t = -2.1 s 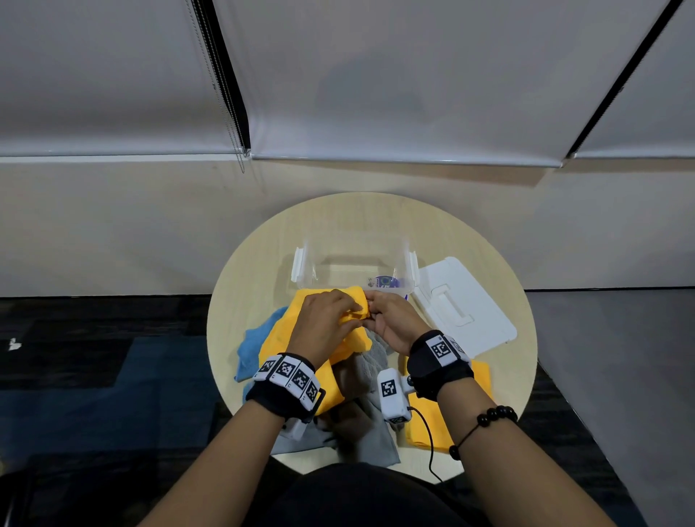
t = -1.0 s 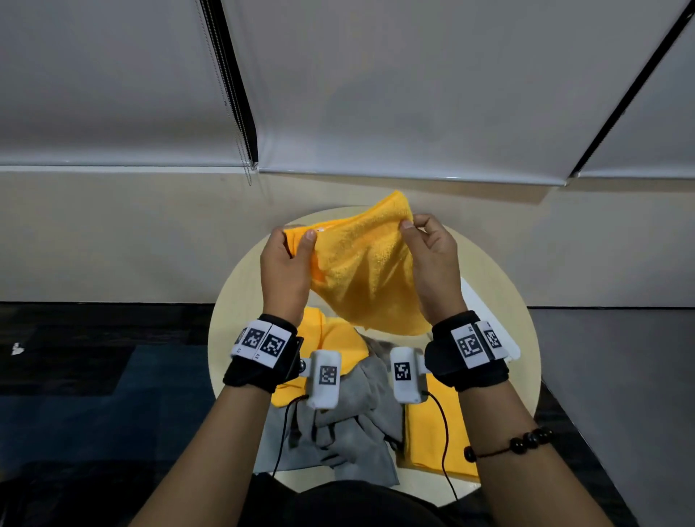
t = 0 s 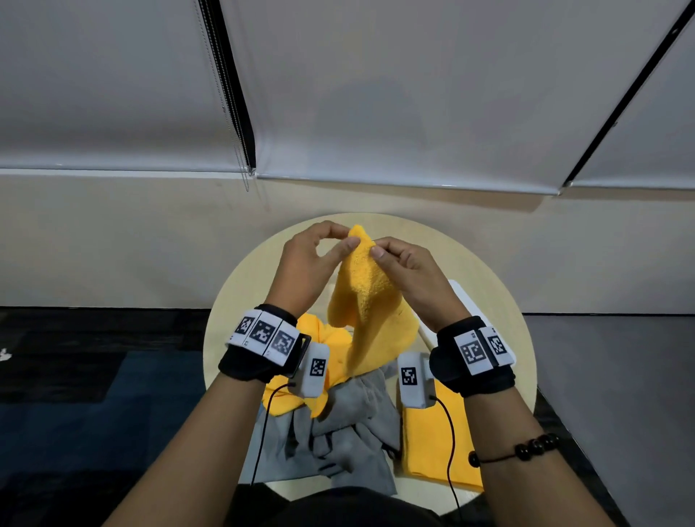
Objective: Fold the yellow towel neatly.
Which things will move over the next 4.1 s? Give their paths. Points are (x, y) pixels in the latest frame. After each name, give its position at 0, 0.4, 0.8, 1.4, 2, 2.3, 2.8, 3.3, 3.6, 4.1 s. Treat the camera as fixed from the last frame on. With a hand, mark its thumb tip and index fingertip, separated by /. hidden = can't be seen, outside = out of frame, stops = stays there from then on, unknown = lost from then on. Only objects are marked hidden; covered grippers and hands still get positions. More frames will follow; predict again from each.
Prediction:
yellow towel: (369, 302) (360, 306) (342, 274) (354, 308) (363, 330) (361, 331) (360, 294) (349, 293) (376, 306) (362, 314)
left hand: (356, 238)/(352, 236) (357, 244)/(358, 235) (324, 178)/(327, 179) (337, 249)/(336, 246) (376, 328)/(380, 310) (363, 309)/(373, 301) (329, 245)/(338, 245) (297, 261)/(297, 242) (341, 281)/(345, 245) (349, 254)/(350, 255)
right hand: (373, 248)/(360, 255) (376, 257)/(369, 271) (386, 315)/(388, 328) (383, 327)/(379, 326) (391, 309)/(379, 307) (390, 309)/(367, 310) (395, 286)/(383, 282) (394, 279)/(405, 272) (386, 283)/(396, 276) (380, 301)/(380, 301)

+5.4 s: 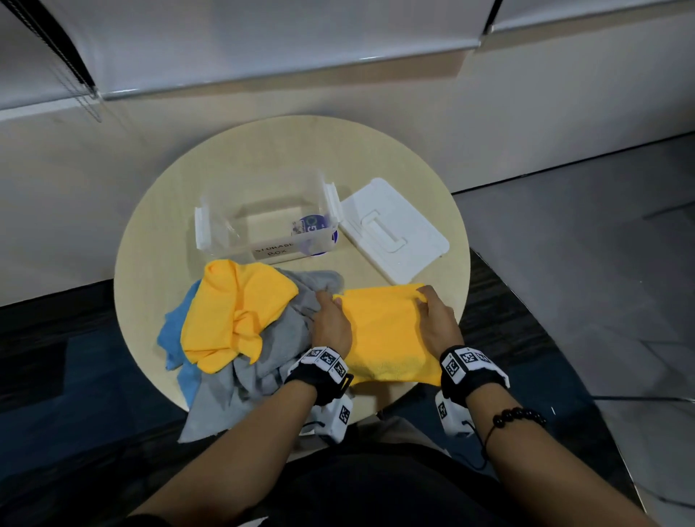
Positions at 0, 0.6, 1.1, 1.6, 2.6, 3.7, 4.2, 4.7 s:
yellow towel: (386, 332) (402, 320) (399, 320) (385, 336) stops
yellow towel: (231, 311) (231, 311) (231, 311) (231, 311) (225, 307) (202, 293) (190, 291) (156, 241)
left hand: (334, 298)/(326, 295) (349, 289)/(345, 293) (348, 293)/(340, 297) (389, 343)/(374, 303) (250, 295)/(257, 292) (147, 211)/(133, 203) (151, 182)/(146, 173) outside
right hand: (423, 301)/(416, 296) (420, 311)/(425, 310) (422, 309)/(430, 312) (397, 318)/(405, 290) (295, 300)/(287, 291) (220, 235)/(214, 226) (205, 226)/(212, 229) (282, 265)/(275, 273)

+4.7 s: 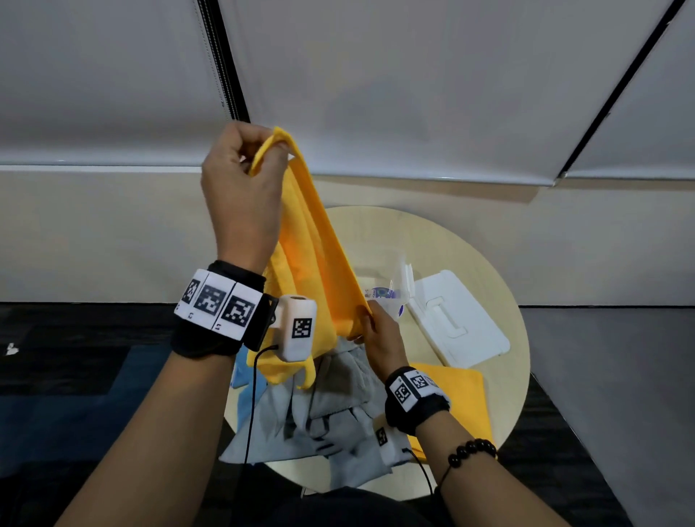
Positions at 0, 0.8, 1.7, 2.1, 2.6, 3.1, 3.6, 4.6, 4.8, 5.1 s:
yellow towel: (306, 266) (335, 329) (342, 284) (340, 262) (357, 266) (347, 261) (335, 266) (335, 268) (334, 273) (338, 285)
left hand: (279, 143)/(279, 147) (345, 286)/(354, 280) (337, 259)/(340, 258) (308, 224)/(310, 217) (298, 217)/(306, 216) (293, 210)/(305, 209) (276, 212)/(285, 211) (312, 152)/(308, 155) (299, 156)/(294, 162) (322, 208)/(317, 208)
right hand: (368, 314)/(360, 320) (366, 301)/(346, 300) (371, 291)/(374, 287) (389, 251)/(391, 251) (403, 220)/(413, 211) (388, 240)/(389, 237) (366, 261)/(358, 259) (380, 322)/(379, 330) (387, 337)/(379, 335) (372, 331)/(361, 321)

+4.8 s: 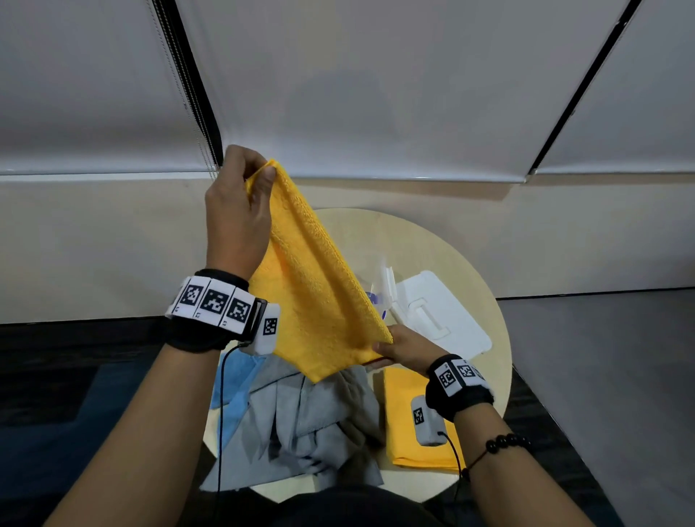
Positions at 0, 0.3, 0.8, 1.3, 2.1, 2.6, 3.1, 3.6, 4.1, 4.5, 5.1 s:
yellow towel: (313, 285) (319, 294) (337, 313) (335, 308) (335, 314) (327, 285) (331, 297) (359, 324) (377, 294) (420, 358) (456, 407)
left hand: (268, 165)/(263, 171) (297, 218)/(291, 219) (348, 302)/(350, 301) (330, 284)/(331, 284) (339, 304)/(345, 292) (303, 248)/(309, 242) (276, 279)/(287, 269) (343, 271)/(345, 268) (322, 253)/(323, 253) (359, 313)/(362, 315) (386, 374)/(385, 371)
right hand: (372, 347)/(363, 345) (355, 343)/(344, 332) (355, 332)/(333, 317) (352, 304)/(338, 315) (350, 309)/(334, 311) (368, 293)/(365, 286) (363, 280)/(375, 278) (353, 293)/(363, 293) (422, 279)/(414, 282) (456, 329)/(452, 333) (476, 379)/(475, 388)

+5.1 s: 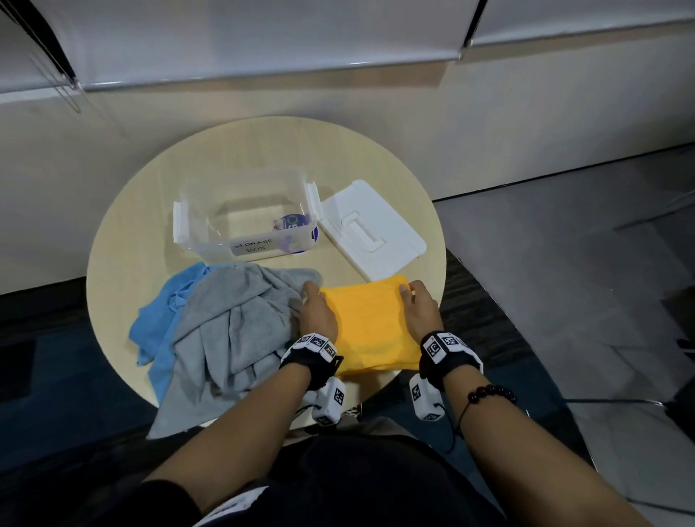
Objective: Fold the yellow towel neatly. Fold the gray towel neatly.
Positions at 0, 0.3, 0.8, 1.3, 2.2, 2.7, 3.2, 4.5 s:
yellow towel: (369, 324) (373, 325) (374, 324) (378, 326) (351, 341) stops
gray towel: (237, 326) (237, 326) (237, 326) (237, 326) (237, 326) (253, 323) (197, 327) (114, 237)
left hand: (316, 298)/(316, 295) (327, 305)/(311, 306) (329, 300)/(308, 289) (336, 305)/(318, 286) (350, 345)/(339, 301) (238, 292)/(237, 276) (207, 219)/(209, 229) outside
right hand: (404, 286)/(405, 294) (404, 306)/(408, 326) (399, 307)/(408, 318) (403, 319)/(412, 318) (374, 321)/(375, 294) (320, 304)/(315, 289) (214, 262)/(221, 231) (282, 237)/(306, 247)

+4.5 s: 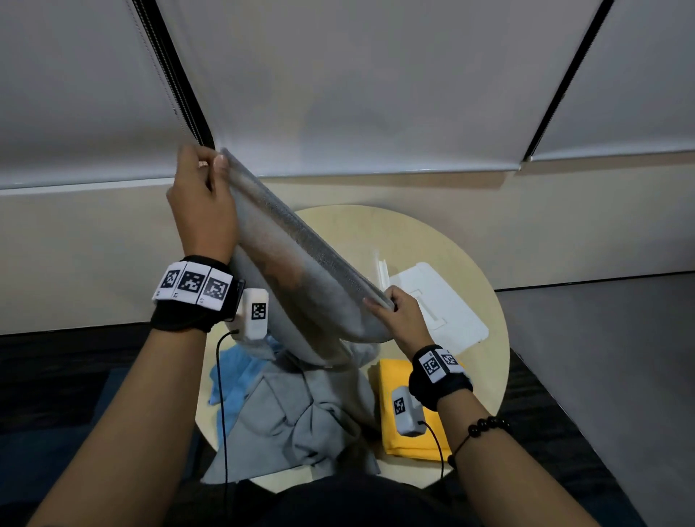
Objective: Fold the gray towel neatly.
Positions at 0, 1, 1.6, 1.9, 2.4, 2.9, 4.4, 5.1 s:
gray towel: (299, 277) (324, 325) (322, 333) (336, 356) (337, 356) (338, 358) (309, 272) (327, 313)
left hand: (218, 158)/(220, 167) (239, 266)/(241, 274) (314, 289)/(314, 291) (342, 314)/(346, 314) (330, 306)/(335, 305) (342, 318)/(342, 303) (231, 219)/(242, 213) (323, 254)/(325, 247)
right hand: (364, 302)/(383, 312) (403, 308)/(396, 324) (355, 323)/(352, 331) (354, 323)/(342, 326) (349, 320)/(350, 323) (354, 317)/(344, 315) (360, 221)/(356, 223) (325, 263)/(323, 270)

